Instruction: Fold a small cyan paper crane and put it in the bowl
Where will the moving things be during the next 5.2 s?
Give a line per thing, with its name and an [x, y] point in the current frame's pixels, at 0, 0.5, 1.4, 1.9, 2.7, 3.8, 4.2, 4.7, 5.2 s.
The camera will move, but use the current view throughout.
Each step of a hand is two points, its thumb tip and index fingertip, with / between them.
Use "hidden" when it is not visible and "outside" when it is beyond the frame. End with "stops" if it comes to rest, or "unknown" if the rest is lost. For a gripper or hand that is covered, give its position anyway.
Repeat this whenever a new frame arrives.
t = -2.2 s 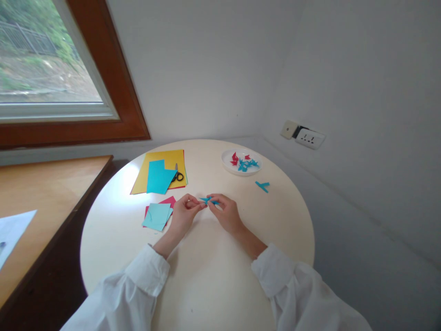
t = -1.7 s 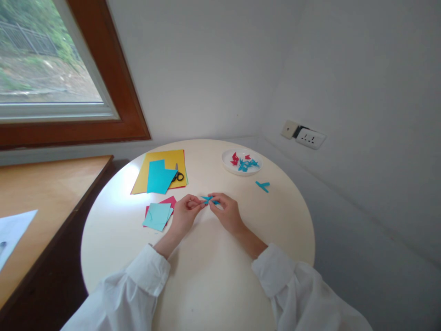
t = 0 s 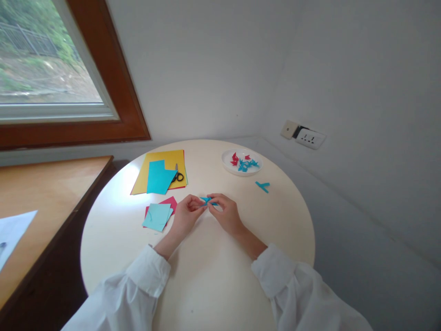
partly folded cyan origami paper: [207, 200] [206, 201] [205, 201] [203, 201] [201, 203] stops
left hand: [208, 206]/[200, 204] [206, 206]/[199, 205] [204, 205]/[199, 203] [202, 205]/[200, 195] [204, 203]/[204, 202] [203, 204]/[201, 205] stops

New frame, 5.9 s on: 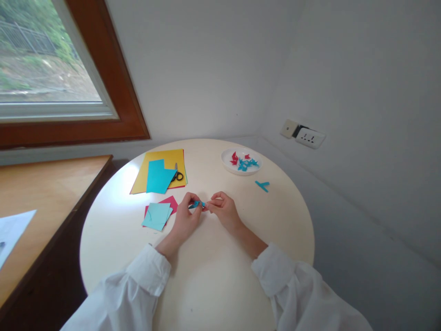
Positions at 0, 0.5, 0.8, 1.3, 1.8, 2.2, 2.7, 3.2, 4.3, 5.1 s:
partly folded cyan origami paper: [198, 204] [197, 203] [197, 202] [197, 202] [201, 203] [203, 202] [203, 204] [207, 204] [204, 201] [201, 199]
left hand: [201, 204]/[199, 203] [198, 204]/[197, 202] [197, 204]/[196, 201] [198, 204]/[197, 201] [203, 204]/[201, 199] [204, 206]/[203, 198] [206, 207]/[205, 198] [204, 206]/[206, 198] [202, 201]/[196, 199] [203, 204]/[205, 197]
right hand: [205, 204]/[213, 201] [206, 202]/[209, 200] [206, 203]/[210, 198] [206, 203]/[210, 199] [208, 202]/[212, 199] [208, 203]/[211, 199] [208, 205]/[211, 198] [208, 204]/[211, 202] [210, 206]/[207, 199] [207, 204]/[203, 200]

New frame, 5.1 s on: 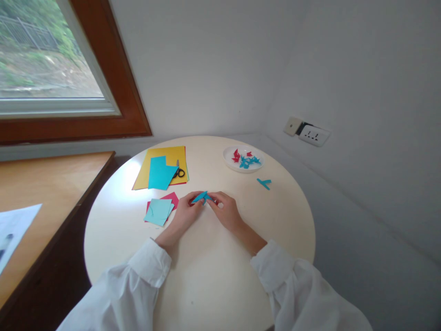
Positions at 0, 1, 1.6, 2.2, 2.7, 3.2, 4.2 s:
partly folded cyan origami paper: [203, 196] [206, 196] [209, 198] [209, 193] [207, 196] [206, 200] [206, 204]
right hand: [208, 200]/[204, 196] [214, 192]/[212, 193] [218, 189]/[217, 193] [217, 191]/[217, 191] [215, 194]/[213, 193] [211, 197]/[211, 189] [207, 202]/[209, 195]

